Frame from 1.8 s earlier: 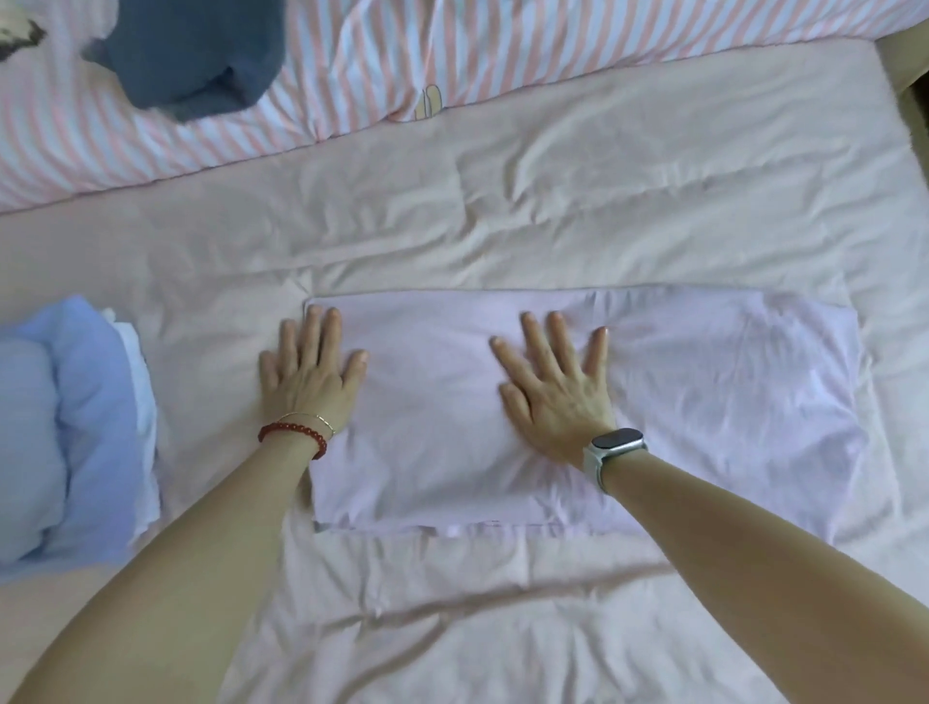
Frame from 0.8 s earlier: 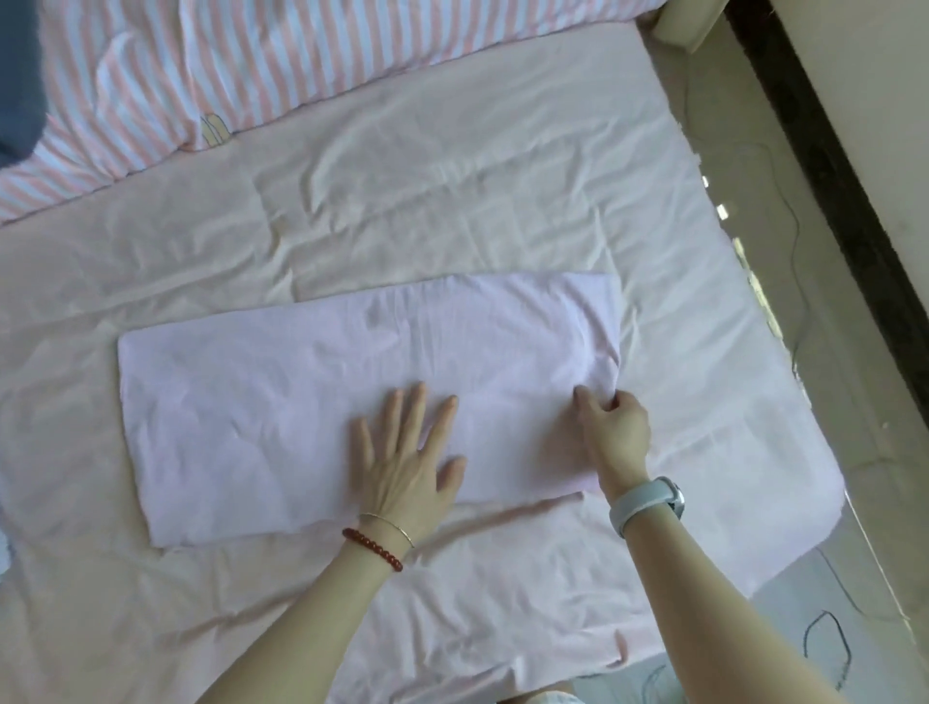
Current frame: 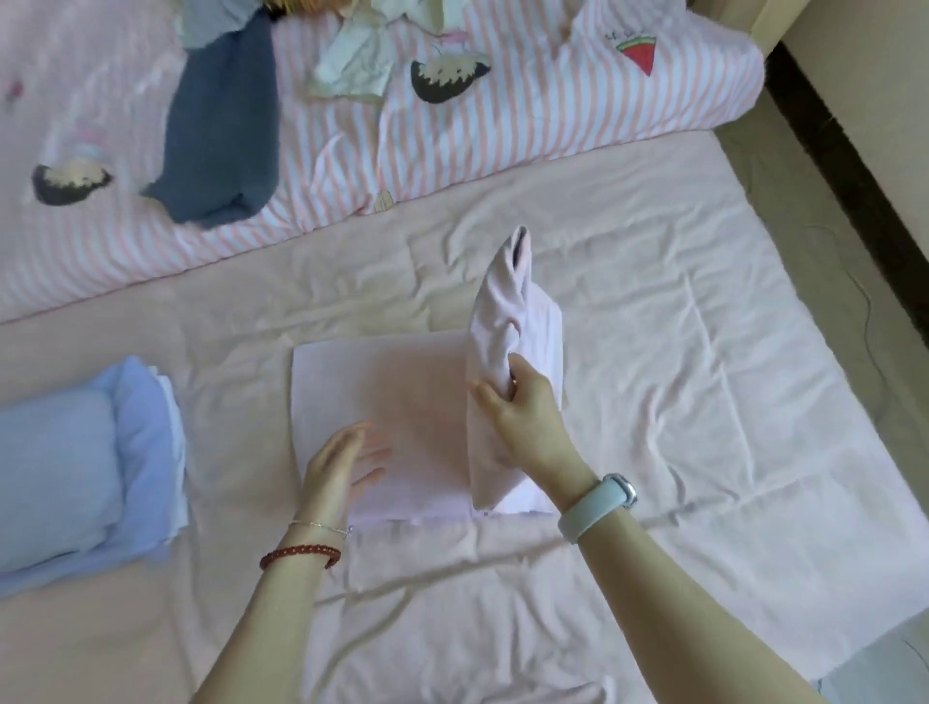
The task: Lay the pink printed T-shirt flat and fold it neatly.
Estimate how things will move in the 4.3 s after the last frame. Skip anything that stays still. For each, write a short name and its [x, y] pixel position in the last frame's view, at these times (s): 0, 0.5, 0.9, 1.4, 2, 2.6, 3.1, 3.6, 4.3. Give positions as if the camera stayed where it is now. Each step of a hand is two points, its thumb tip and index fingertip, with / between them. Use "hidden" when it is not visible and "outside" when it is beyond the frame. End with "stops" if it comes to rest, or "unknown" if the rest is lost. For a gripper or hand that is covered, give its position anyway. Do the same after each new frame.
pink T-shirt: [472, 414] [352, 432] [349, 434] [367, 431] [386, 428] [386, 428] [380, 430] [62, 480] outside
left hand: [360, 428]/[375, 421] [308, 447]/[290, 460] [258, 468]/[257, 494] [266, 464]/[261, 482] [346, 403]/[333, 366] [310, 383]/[292, 359] [314, 413]/[307, 415] outside outside
right hand: [475, 383]/[503, 394] [417, 452]/[403, 432] [421, 478]/[414, 438] [417, 474]/[414, 432] [401, 398]/[395, 362] [454, 470]/[460, 428] [457, 414]/[466, 405] [184, 431]/[156, 425] [28, 498]/outside

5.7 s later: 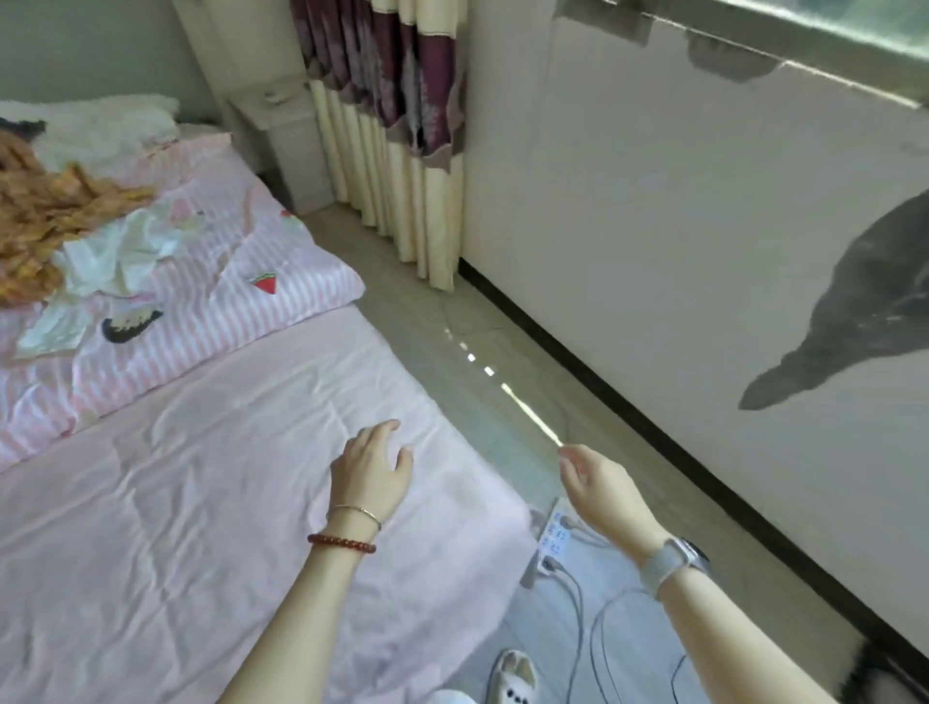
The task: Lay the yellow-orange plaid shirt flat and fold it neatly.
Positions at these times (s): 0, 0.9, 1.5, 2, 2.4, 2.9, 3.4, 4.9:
yellow-orange plaid shirt: [44, 218] [44, 218] [44, 218] [44, 218] [44, 212] [17, 166] [120, 225] [196, 216]
left hand: [402, 442]/[395, 417] [418, 202]/[406, 196] [260, 129]/[239, 128] [136, 143]/[106, 144] [95, 172]/[91, 181] outside [113, 182]/[90, 199] [184, 200]/[177, 219]
right hand: [565, 456]/[556, 446] [515, 185]/[507, 191] [330, 112]/[317, 119] [193, 122]/[180, 127] [141, 138]/[132, 143] [52, 142]/[33, 145] [156, 155]/[145, 166] [237, 176]/[234, 191]

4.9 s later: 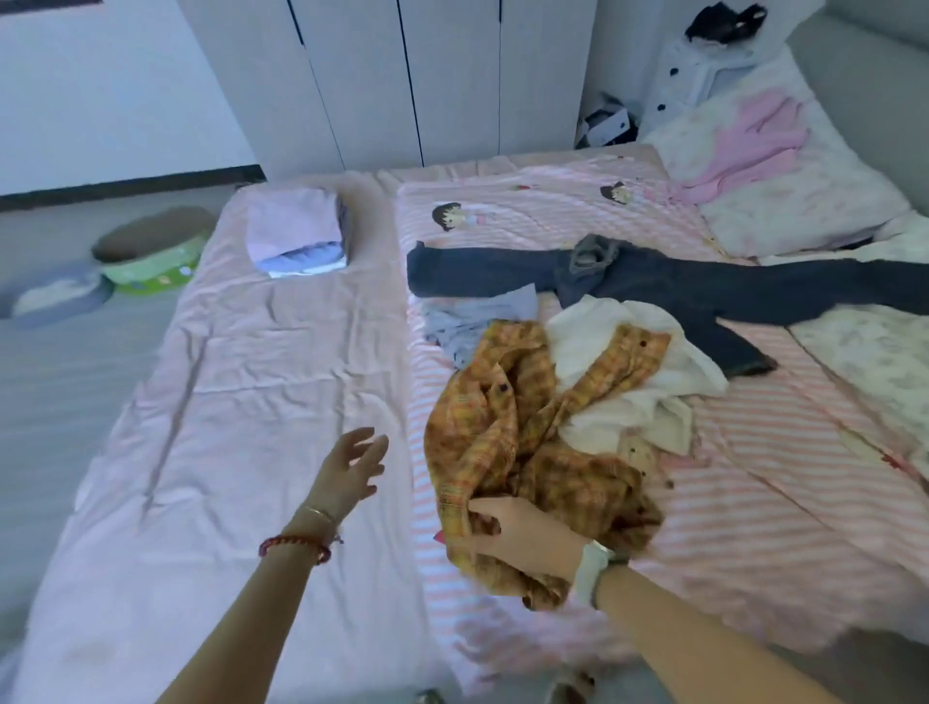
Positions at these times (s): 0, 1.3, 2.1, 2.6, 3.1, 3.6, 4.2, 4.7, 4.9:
yellow-orange plaid shirt: [530, 464] [482, 521] [480, 504] [480, 493] [460, 483] [461, 481] [331, 479] [152, 422] [117, 409]
left hand: [384, 440]/[380, 428] [370, 486]/[380, 485] [339, 437]/[353, 441] [438, 498]/[413, 481] [349, 451]/[332, 445] [402, 543]/[405, 544] [167, 380]/[164, 358] outside outside
right hand: [455, 532]/[456, 521] [473, 442]/[490, 421] [518, 414]/[532, 401] [453, 532]/[463, 494] [523, 449]/[523, 439] [468, 502]/[459, 489] [220, 346]/[216, 342] outside outside

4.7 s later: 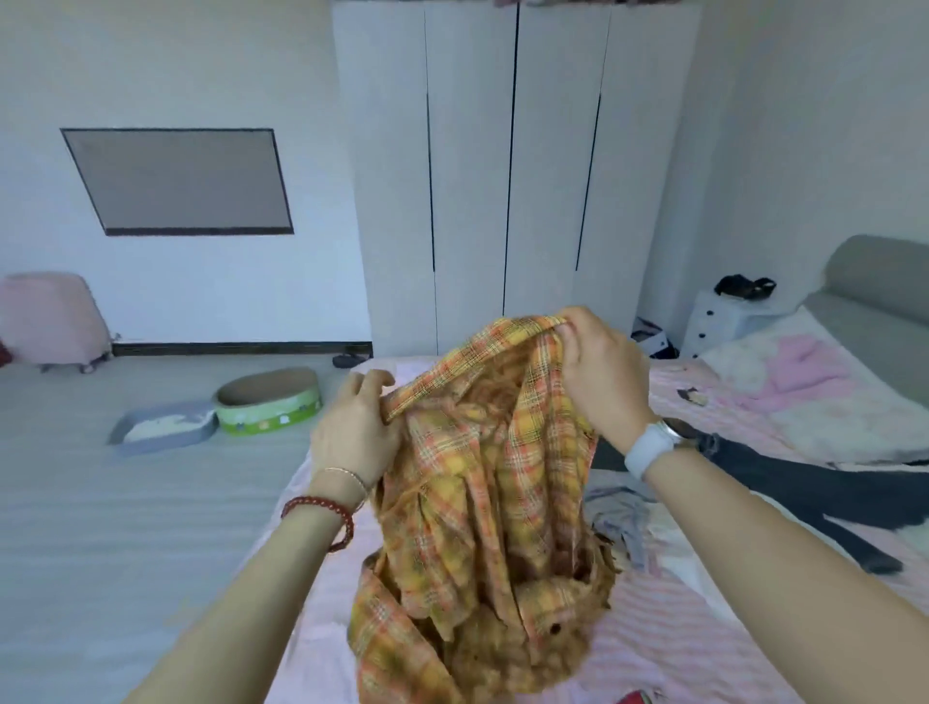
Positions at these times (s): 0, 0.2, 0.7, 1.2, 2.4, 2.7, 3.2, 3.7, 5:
yellow-orange plaid shirt: [479, 515] [474, 501] [474, 452] [493, 455] [430, 429] [412, 517] [426, 558] [414, 548] [416, 552]
left hand: [397, 408]/[388, 378] [377, 342]/[367, 321] [442, 308]/[420, 288] [378, 259]/[356, 290] [385, 294]/[361, 284] [380, 431]/[366, 424] [406, 624]/[378, 621] [274, 589]/[263, 597] [423, 660]/[405, 665]
right hand: [564, 321]/[562, 319] [582, 281]/[585, 287] [664, 207]/[649, 198] [674, 235]/[644, 223] [463, 291]/[465, 278] [433, 424]/[433, 410] [459, 620]/[474, 616] [453, 586]/[463, 588] [467, 607]/[464, 614]

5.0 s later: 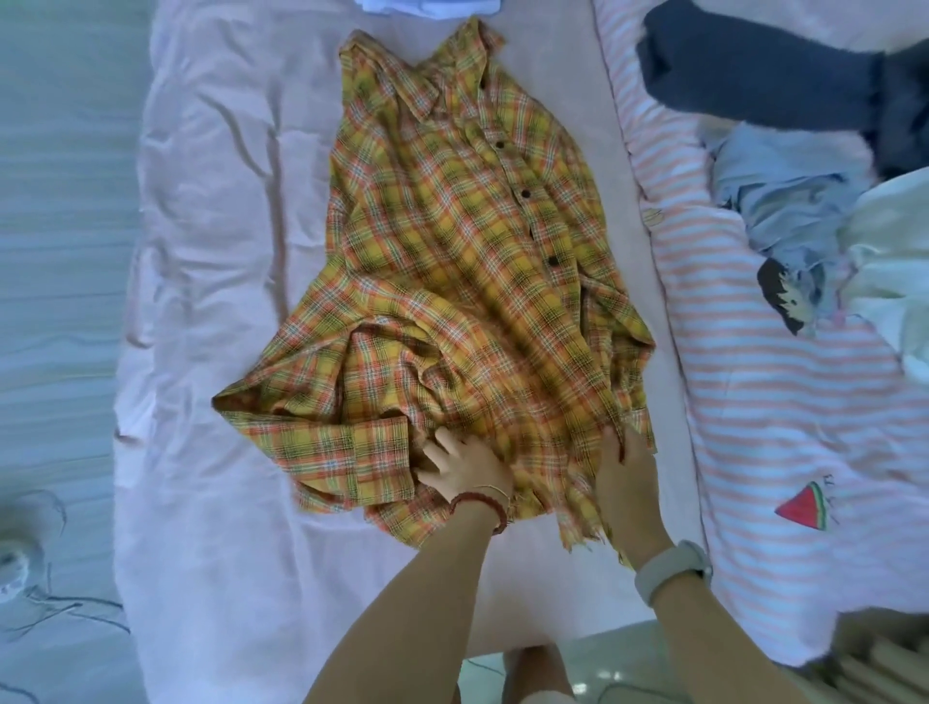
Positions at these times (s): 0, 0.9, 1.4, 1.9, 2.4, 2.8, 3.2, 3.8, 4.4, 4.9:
yellow-orange plaid shirt: [472, 305] [443, 330] [424, 325] [430, 347] [422, 335] [406, 348] [419, 344] [423, 340] [473, 340] [482, 329]
left hand: [505, 453]/[471, 450] [208, 563]/[203, 541] [259, 541]/[269, 549] [173, 602]/[155, 591] [261, 558]/[274, 566] [152, 612]/[164, 623] [183, 601]/[167, 620] [487, 510]/[475, 468] [563, 521]/[548, 469] [568, 408]/[550, 387]
right hand: [605, 424]/[599, 434] [443, 482]/[456, 463] [485, 473]/[479, 481] [454, 537]/[462, 530] [475, 466]/[471, 488] [452, 493]/[454, 501] [453, 544]/[454, 552] [575, 501]/[597, 473] [667, 502]/[667, 497] [657, 363]/[666, 330]

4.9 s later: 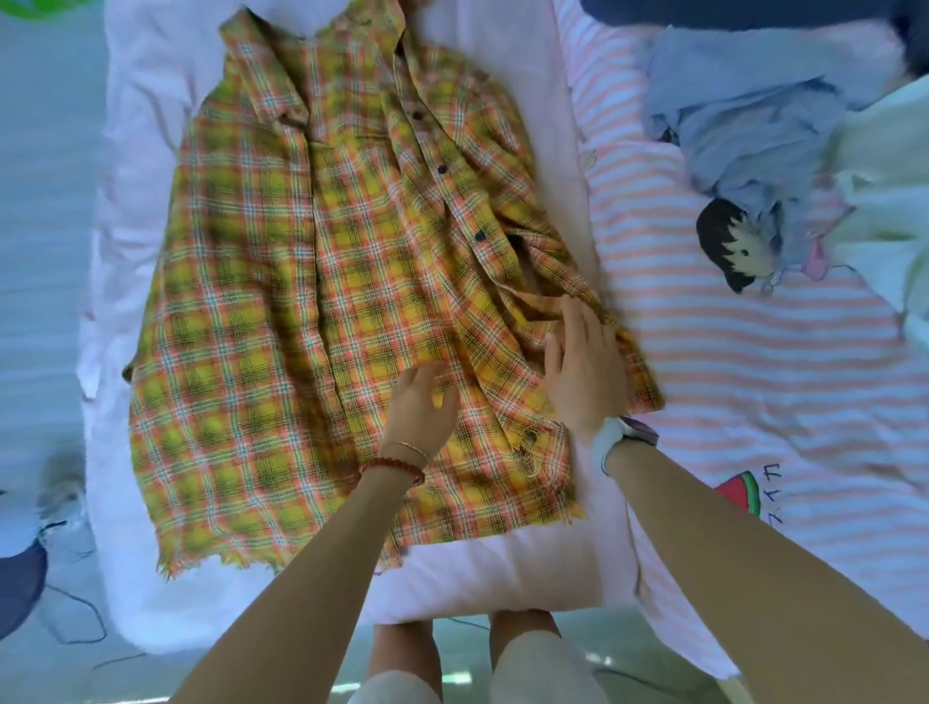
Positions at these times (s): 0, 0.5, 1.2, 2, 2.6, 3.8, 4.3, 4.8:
yellow-orange plaid shirt: [363, 298] [350, 304] [351, 297] [358, 306] [362, 315] [362, 317] [357, 305] [368, 268]
left hand: [453, 380]/[444, 358] [415, 364]/[422, 356] [367, 404]/[334, 394] [370, 481]/[351, 466] [377, 503]/[365, 485] [371, 447]/[355, 420] [269, 155]/[278, 152] [278, 67]/[291, 69]
right hand: [550, 331]/[568, 293] [537, 272]/[554, 290] [516, 483]/[491, 433] [654, 468]/[624, 434] [524, 517]/[505, 454] [462, 436]/[448, 413] [350, 155]/[330, 140] [340, 78]/[347, 82]

